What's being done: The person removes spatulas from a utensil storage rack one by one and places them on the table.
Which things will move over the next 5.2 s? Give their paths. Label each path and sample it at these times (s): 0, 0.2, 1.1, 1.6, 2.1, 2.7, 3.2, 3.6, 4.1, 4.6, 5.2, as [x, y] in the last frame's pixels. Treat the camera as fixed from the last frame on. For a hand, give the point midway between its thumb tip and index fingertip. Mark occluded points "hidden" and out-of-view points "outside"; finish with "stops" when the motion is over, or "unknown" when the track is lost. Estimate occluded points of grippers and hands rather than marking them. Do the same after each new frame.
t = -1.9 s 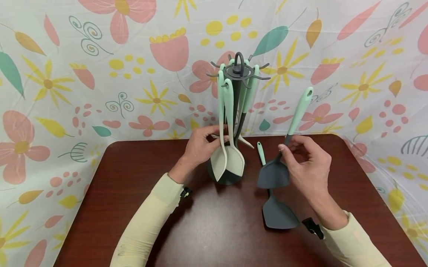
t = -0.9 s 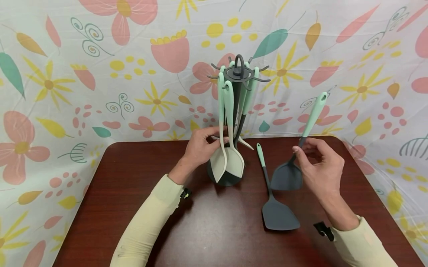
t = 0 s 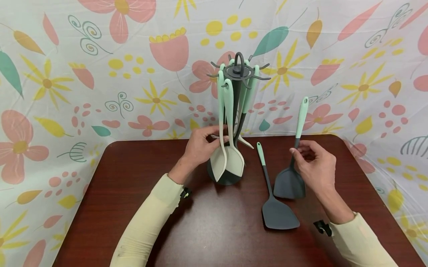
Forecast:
dark gray spatula with mint handle: [296, 150] [294, 152] [287, 159] [284, 162] [282, 167] [279, 171] [277, 176] [276, 179] [274, 180] stops
right hand: [300, 147] [299, 148] [292, 152] [289, 155] [287, 159] [285, 166] [283, 169] [282, 171] [280, 173] [279, 174] [278, 176]

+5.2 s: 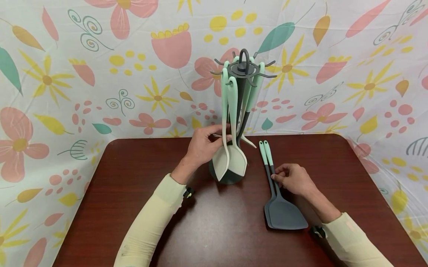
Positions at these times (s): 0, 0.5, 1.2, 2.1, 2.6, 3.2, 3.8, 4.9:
right hand: [280, 175] [281, 177] [281, 177] [286, 166] [284, 151] [275, 140] [260, 131] [249, 128]

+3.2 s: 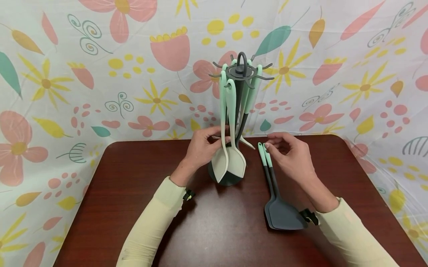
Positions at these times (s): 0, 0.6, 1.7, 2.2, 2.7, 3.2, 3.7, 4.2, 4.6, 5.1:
dark gray spatula with mint handle: [244, 121] [244, 121] [244, 121] [244, 121] [245, 121] [247, 119] [249, 118] [251, 118] [253, 118] [255, 119]
right hand: [273, 141] [258, 132] [248, 130] [247, 130] [247, 130] [249, 129] [252, 128] [254, 128] [255, 129] [257, 130]

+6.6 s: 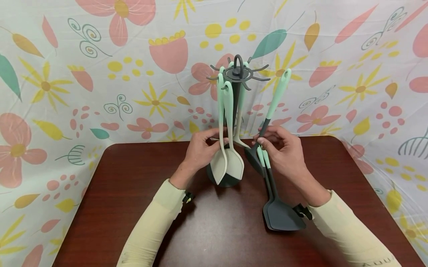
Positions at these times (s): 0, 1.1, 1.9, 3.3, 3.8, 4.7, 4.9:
dark gray spatula with mint handle: [264, 127] [275, 129] [281, 130] [286, 140] [286, 149] [284, 161] [284, 162]
right hand: [266, 136] [276, 138] [283, 139] [290, 147] [292, 155] [289, 164] [288, 165]

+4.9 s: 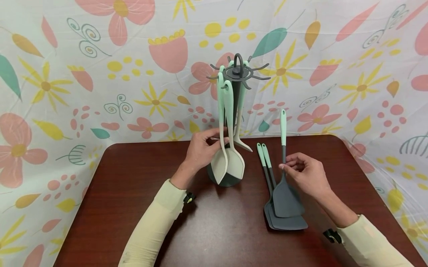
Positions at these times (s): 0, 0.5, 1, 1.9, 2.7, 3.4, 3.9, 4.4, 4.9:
dark gray spatula with mint handle: [284, 162] [281, 166] [282, 169] [281, 177] [281, 182] stops
right hand: [289, 164] [286, 167] [288, 171] [287, 177] [287, 181] stops

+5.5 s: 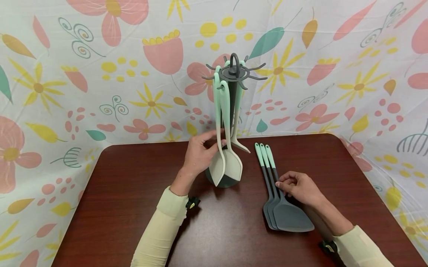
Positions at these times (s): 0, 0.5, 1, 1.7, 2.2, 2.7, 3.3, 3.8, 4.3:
right hand: [285, 183] [287, 181] [290, 165] [280, 154] [276, 149] [263, 139] [256, 133] [249, 130] [245, 124]

